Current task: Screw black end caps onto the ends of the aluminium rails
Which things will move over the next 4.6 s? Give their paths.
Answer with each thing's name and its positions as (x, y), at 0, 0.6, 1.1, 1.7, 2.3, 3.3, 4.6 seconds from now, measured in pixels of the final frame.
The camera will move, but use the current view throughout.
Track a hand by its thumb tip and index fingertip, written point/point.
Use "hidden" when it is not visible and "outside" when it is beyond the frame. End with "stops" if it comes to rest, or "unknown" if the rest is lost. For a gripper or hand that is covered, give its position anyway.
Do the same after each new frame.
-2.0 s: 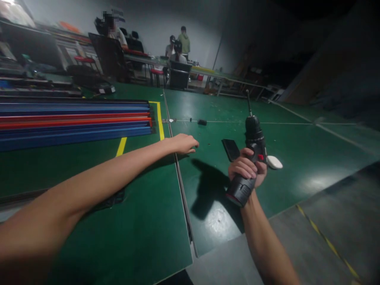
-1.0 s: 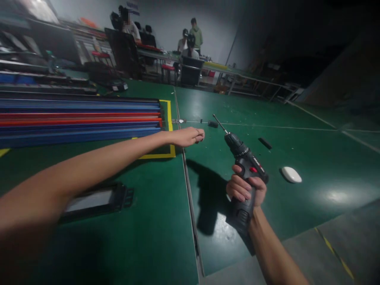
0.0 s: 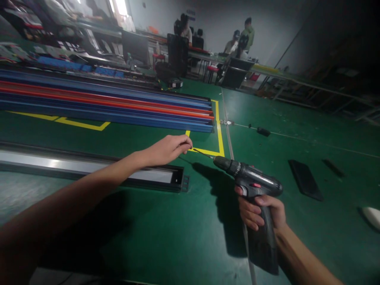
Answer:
small screw: (192, 148) (190, 152) (190, 152) (191, 152) (193, 154) (191, 166) (188, 169)
left hand: (189, 146)/(190, 150) (188, 149)/(189, 152) (189, 150)/(189, 155) (189, 153)/(190, 154) (187, 145)/(190, 135) (174, 190)/(186, 168) (175, 189)/(187, 168)

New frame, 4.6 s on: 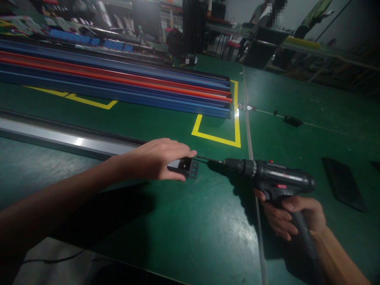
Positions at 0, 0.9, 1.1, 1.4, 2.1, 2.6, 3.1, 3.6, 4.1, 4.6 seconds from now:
right hand: (285, 204)/(265, 197) (281, 204)/(263, 198) (280, 204)/(263, 198) (279, 203)/(262, 198) (274, 197)/(263, 199) stops

